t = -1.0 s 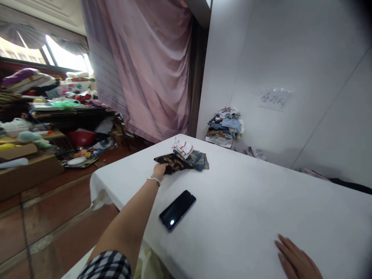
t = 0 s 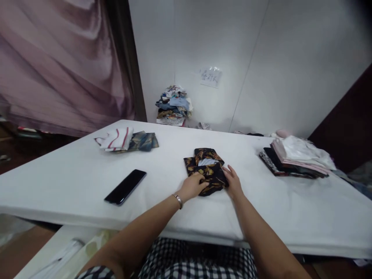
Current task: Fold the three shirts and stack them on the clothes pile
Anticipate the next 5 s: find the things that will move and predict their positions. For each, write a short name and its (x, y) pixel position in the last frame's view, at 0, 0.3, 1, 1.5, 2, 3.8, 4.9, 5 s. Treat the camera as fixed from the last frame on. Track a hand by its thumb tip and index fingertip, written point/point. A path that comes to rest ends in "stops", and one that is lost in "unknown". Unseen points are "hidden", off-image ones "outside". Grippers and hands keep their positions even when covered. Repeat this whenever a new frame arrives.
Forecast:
black shirt with gold floral print: (206, 170) (208, 171) (190, 169) (193, 168) (220, 164) (190, 175) (193, 168) (194, 165)
left hand: (208, 184)/(207, 182) (206, 175)/(206, 171) (173, 171)/(175, 165) (188, 166)/(191, 164) (194, 176)/(196, 172) unknown
right hand: (225, 171)/(227, 165) (219, 174)/(221, 165) (215, 178)/(214, 170) (190, 174)/(189, 162) (253, 160)/(250, 161) (216, 156)/(216, 159) (237, 200)/(229, 200) (236, 194)/(229, 193)

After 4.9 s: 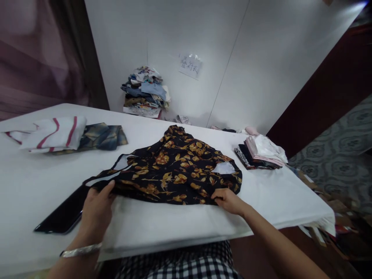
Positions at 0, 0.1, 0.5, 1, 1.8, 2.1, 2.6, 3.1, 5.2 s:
black shirt with gold floral print: (173, 170) (175, 170) (175, 175) (185, 174) (192, 158) (196, 161) (195, 173) (195, 170) (188, 175)
right hand: (217, 198)/(209, 200) (216, 192)/(209, 193) (213, 156)/(215, 150) (221, 146)/(220, 147) (215, 181)/(212, 178) (225, 190)/(219, 188) (192, 220)/(193, 193) (277, 221)/(262, 197) (246, 212)/(249, 206)

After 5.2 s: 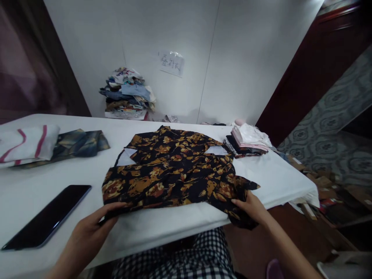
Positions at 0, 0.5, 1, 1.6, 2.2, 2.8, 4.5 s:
black shirt with gold floral print: (173, 170) (171, 170) (172, 157) (173, 153) (171, 156) (171, 155) (172, 158)
left hand: (118, 216)/(124, 206) (116, 214)/(123, 208) (137, 153)/(135, 150) (164, 162)/(163, 160) (142, 156)/(147, 159) (159, 161)/(160, 155) unknown
right hand: (235, 198)/(238, 193) (248, 185)/(246, 181) unknown

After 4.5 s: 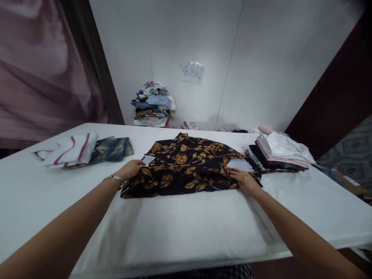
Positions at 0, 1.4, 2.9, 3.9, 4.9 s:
black shirt with gold floral print: (189, 167) (190, 166) (191, 183) (198, 181) (191, 185)
right hand: (238, 180)/(228, 176) (244, 186)/(234, 179) (222, 183)/(218, 183) (208, 195)/(204, 179) (226, 155)/(224, 153)

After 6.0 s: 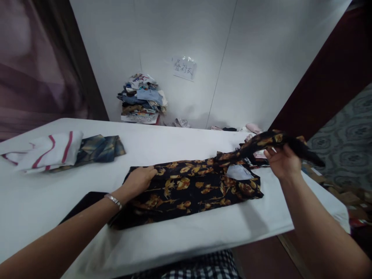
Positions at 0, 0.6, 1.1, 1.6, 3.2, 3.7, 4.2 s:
black shirt with gold floral print: (187, 188) (191, 189) (190, 190) (180, 194) (180, 191) stops
left hand: (148, 177)/(154, 178) (145, 189)/(151, 192) (169, 187)/(169, 187) (160, 177)/(170, 181) (141, 174)/(138, 171) (139, 178)/(133, 171) (145, 191)/(153, 187)
right hand: (284, 143)/(278, 140) (300, 179)/(299, 173) (272, 164)/(276, 155) (227, 156)/(221, 151) (231, 161)/(227, 161) (223, 162)/(220, 159) (218, 170)/(215, 164)

